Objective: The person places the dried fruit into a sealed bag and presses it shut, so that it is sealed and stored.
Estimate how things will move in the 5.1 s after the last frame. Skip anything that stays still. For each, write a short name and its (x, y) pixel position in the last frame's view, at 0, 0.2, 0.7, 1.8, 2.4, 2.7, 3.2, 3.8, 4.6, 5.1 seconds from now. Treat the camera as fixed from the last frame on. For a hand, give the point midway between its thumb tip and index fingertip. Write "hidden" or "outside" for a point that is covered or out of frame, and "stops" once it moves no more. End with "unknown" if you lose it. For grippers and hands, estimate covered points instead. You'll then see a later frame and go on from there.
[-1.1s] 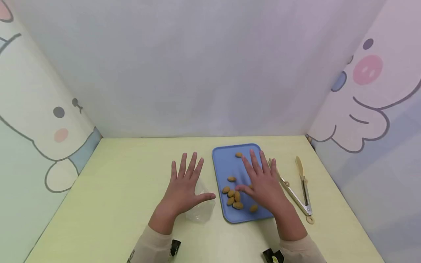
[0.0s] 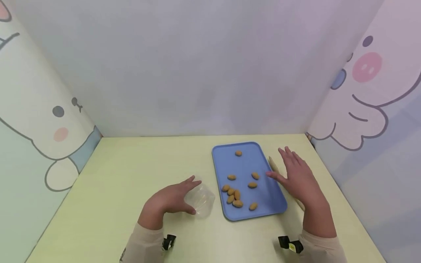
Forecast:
clear plastic container: (200, 202) (201, 195) (201, 182) stops
beige-tipped metal tongs: (289, 184) (289, 184) (295, 185) (296, 185) (297, 182) (298, 175) (296, 171) (290, 169) (281, 179) (277, 183)
left hand: (198, 199) (199, 192) (198, 177) (200, 186) (198, 185) (198, 188) stops
right hand: (277, 163) (285, 167) (299, 178) (301, 188) (302, 184) (303, 175) (299, 168) (292, 168) (281, 180) (280, 192)

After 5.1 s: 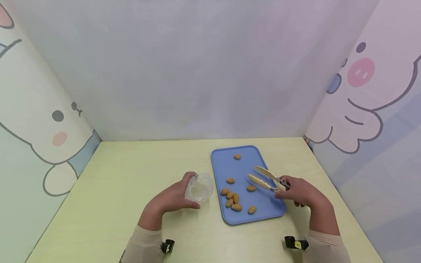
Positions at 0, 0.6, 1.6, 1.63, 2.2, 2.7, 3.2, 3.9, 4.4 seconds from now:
brown almond: (254, 179) (254, 179) (256, 178) (256, 178) (256, 177) (255, 176) (254, 172) (251, 170) (249, 169)

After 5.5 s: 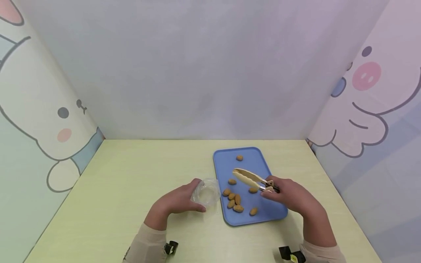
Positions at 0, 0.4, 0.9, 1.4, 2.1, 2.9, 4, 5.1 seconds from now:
beige-tipped metal tongs: (261, 184) (254, 186) (245, 191) (239, 195) (237, 198) (248, 189) (263, 184) (270, 191)
brown almond: (238, 172) (231, 175) (222, 182) (214, 188) (212, 190) (206, 193) stops
right hand: (267, 195) (260, 198) (251, 202) (243, 206) (239, 206) (251, 199) (265, 194) (274, 200)

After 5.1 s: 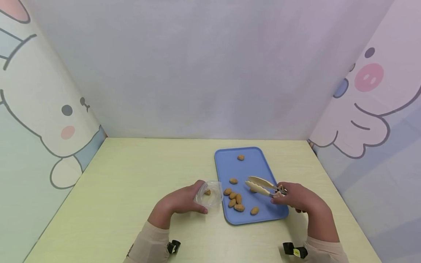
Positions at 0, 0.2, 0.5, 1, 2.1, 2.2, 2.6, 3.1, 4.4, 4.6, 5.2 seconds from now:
beige-tipped metal tongs: (272, 191) (272, 191) (272, 194) (273, 195) (273, 196) (273, 195) (273, 195) (273, 190) (271, 188) (270, 187) (264, 186)
brown almond: (253, 190) (253, 190) (253, 190) (253, 190) (254, 188) (254, 188) (254, 187) (255, 181) (254, 179) (252, 178) (246, 177)

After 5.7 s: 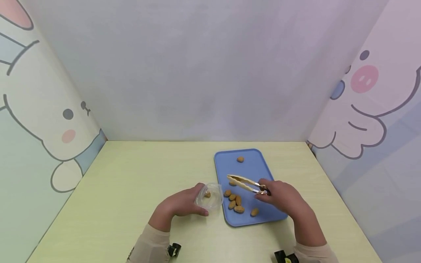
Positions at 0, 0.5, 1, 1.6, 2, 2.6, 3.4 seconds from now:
beige-tipped metal tongs: (255, 187) (246, 191) (237, 197) (237, 199) (237, 199) (243, 193) (260, 187)
brown almond: (235, 178) (226, 183) (218, 192) (216, 194) (216, 194) (212, 194) (212, 194)
right hand: (260, 199) (252, 202) (243, 208) (241, 209) (241, 209) (247, 203) (264, 197)

